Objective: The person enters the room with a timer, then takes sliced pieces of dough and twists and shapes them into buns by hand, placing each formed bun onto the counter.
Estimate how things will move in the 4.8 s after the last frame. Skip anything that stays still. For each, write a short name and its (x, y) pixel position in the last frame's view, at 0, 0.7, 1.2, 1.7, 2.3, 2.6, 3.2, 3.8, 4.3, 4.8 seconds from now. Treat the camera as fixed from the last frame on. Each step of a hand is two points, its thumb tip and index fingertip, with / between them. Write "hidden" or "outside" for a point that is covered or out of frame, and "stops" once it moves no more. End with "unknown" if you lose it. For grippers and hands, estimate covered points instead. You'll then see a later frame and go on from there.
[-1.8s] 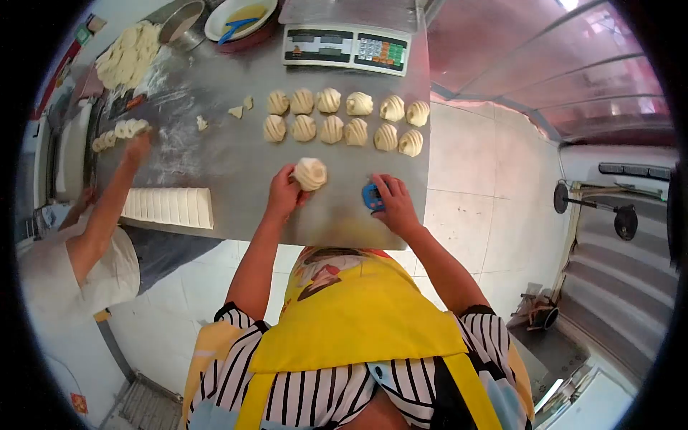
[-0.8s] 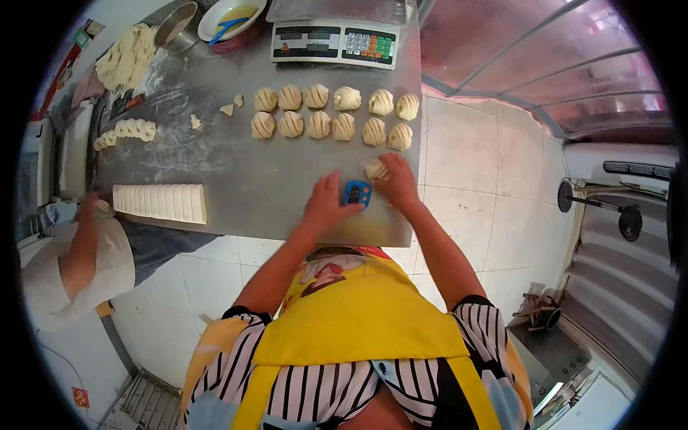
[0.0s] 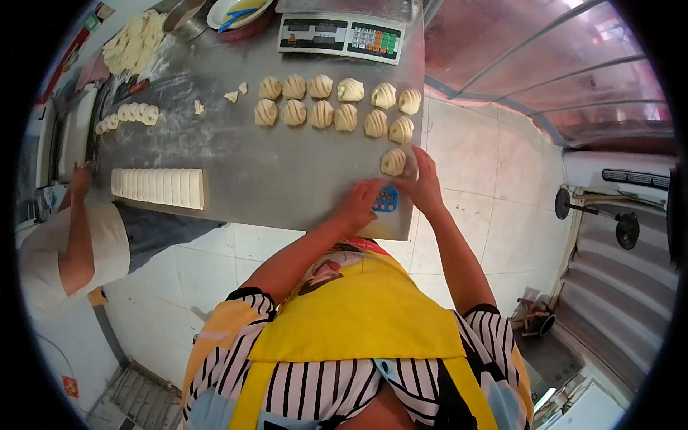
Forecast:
piece of bun dough: (197, 189) (197, 189) (196, 192) (210, 170) (245, 184) (264, 190) (251, 188) (251, 186) (254, 187) (274, 181)
left hand: (376, 215)/(382, 180) (308, 228)/(292, 205) (232, 225)/(237, 218) (205, 183)/(211, 167) (233, 191)/(241, 173) (263, 199)/(256, 183) (246, 184)/(249, 188) (253, 191)/(256, 186) (250, 185)/(246, 180) (272, 182)/(271, 175)
right hand: (400, 181)/(412, 147) (349, 212)/(352, 186) (195, 184)/(198, 169) (211, 178)/(216, 165) (259, 192)/(253, 175) (274, 197)/(267, 182) (267, 192)/(260, 178) (250, 185)/(250, 178) (259, 170)/(256, 177) (282, 178)/(283, 182)

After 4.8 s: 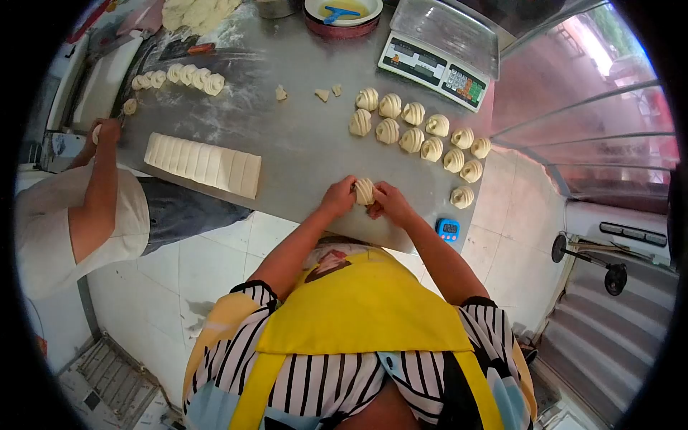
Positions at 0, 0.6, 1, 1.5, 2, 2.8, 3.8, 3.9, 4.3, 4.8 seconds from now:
piece of bun dough: (364, 191) (371, 201) (371, 199) (372, 200) (446, 187) stops
piece of bun dough: (252, 176) (252, 176) (252, 176) (252, 176) (252, 176) (250, 179) (327, 179) (338, 179) (342, 181) (354, 187)
left hand: (358, 191)/(356, 183) (365, 203)/(361, 198) (363, 198)/(360, 195) (370, 197)/(364, 193) (441, 187)/(436, 180) (292, 206)/(297, 201) (316, 174)/(323, 175) (324, 176)/(323, 167) (336, 179)/(338, 175) (347, 184)/(343, 170)
right hand: (372, 191)/(369, 194) (380, 201)/(378, 193) (381, 199)/(381, 191) (386, 202)/(388, 189) (468, 244)/(468, 240) (247, 177)/(254, 161) (338, 181)/(333, 166) (341, 178)/(341, 166) (353, 190)/(348, 176) (354, 172)/(346, 183)

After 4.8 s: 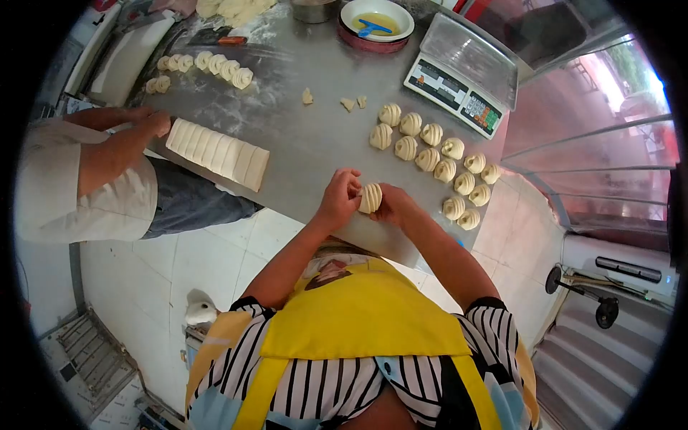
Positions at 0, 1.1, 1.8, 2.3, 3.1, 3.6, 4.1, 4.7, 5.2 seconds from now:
piece of bun dough: (370, 198) (369, 212) (369, 213) (429, 201) (436, 196) stops
piece of bun dough: (257, 169) (257, 169) (257, 169) (257, 169) (257, 169) (303, 177) (344, 193) (317, 238) (307, 182)
small dough scrap: hidden hidden hidden hidden hidden hidden hidden (341, 214) (308, 60)
left hand: (364, 193)/(362, 180) (363, 217)/(362, 208) (362, 209)/(356, 205) (421, 198)/(416, 198) (306, 231)/(307, 226) (318, 213)/(322, 212) (340, 176)/(359, 184) (326, 226)/(332, 238) (297, 175)/(300, 171)
right hand: (371, 183)/(362, 193) (378, 214)/(378, 208) (381, 212)/(384, 206) (443, 231)/(444, 229) (276, 169)/(286, 157) (305, 171)/(312, 164) (368, 193)/(366, 180) (349, 208)/(340, 202) (326, 183)/(324, 174)

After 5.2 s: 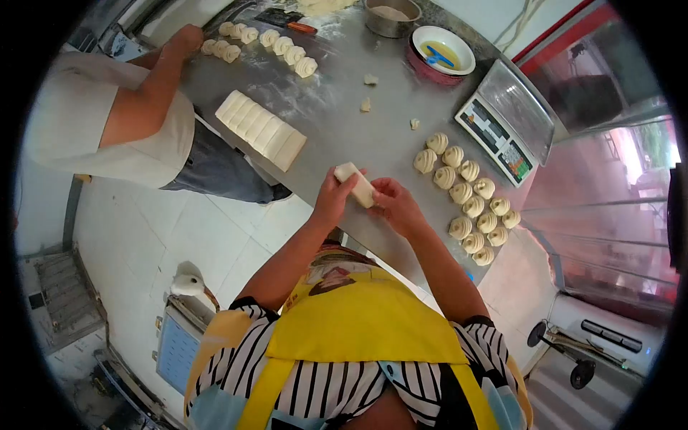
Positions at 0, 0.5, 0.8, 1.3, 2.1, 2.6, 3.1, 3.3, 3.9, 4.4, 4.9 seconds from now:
piece of bun dough: (357, 184) (378, 196) (380, 197) (390, 204) (400, 221) (402, 220) (403, 219) (404, 217) (462, 211) (447, 205) (429, 199)
slice of dough: (290, 150) (290, 150) (290, 150) (290, 150) (290, 150) (290, 150) (290, 150) (290, 150) (290, 150) (290, 150) (332, 162)
left hand: (352, 175)/(354, 172) (370, 187)/(368, 182) (374, 189)/(373, 185) (383, 205)/(381, 197) (388, 219)/(388, 213) (390, 218)/(388, 213) (387, 215)/(382, 211) (387, 215)/(382, 211) (440, 211)/(439, 206) (337, 211)/(339, 211) (326, 164)/(335, 150)
right hand: (376, 190)/(373, 181) (387, 202)/(387, 191) (385, 219)/(382, 201) (393, 191)/(384, 195) (401, 226)/(400, 224) (401, 225)/(404, 218) (403, 223)/(407, 217) (404, 222)/(408, 215) (446, 263)/(445, 262) (309, 147)/(321, 142) (337, 163)/(344, 157)

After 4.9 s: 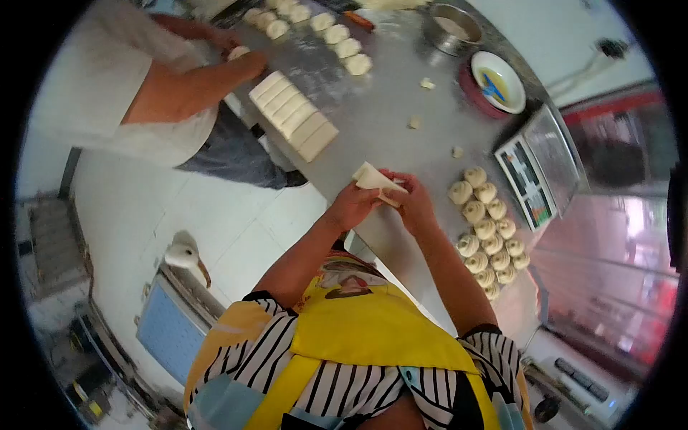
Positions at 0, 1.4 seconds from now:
slice of dough: (377, 183) (394, 280)
left hand: (375, 188)/(385, 173) (407, 279)/(404, 286)
right hand: (386, 188)/(391, 181) (434, 196)/(436, 181)

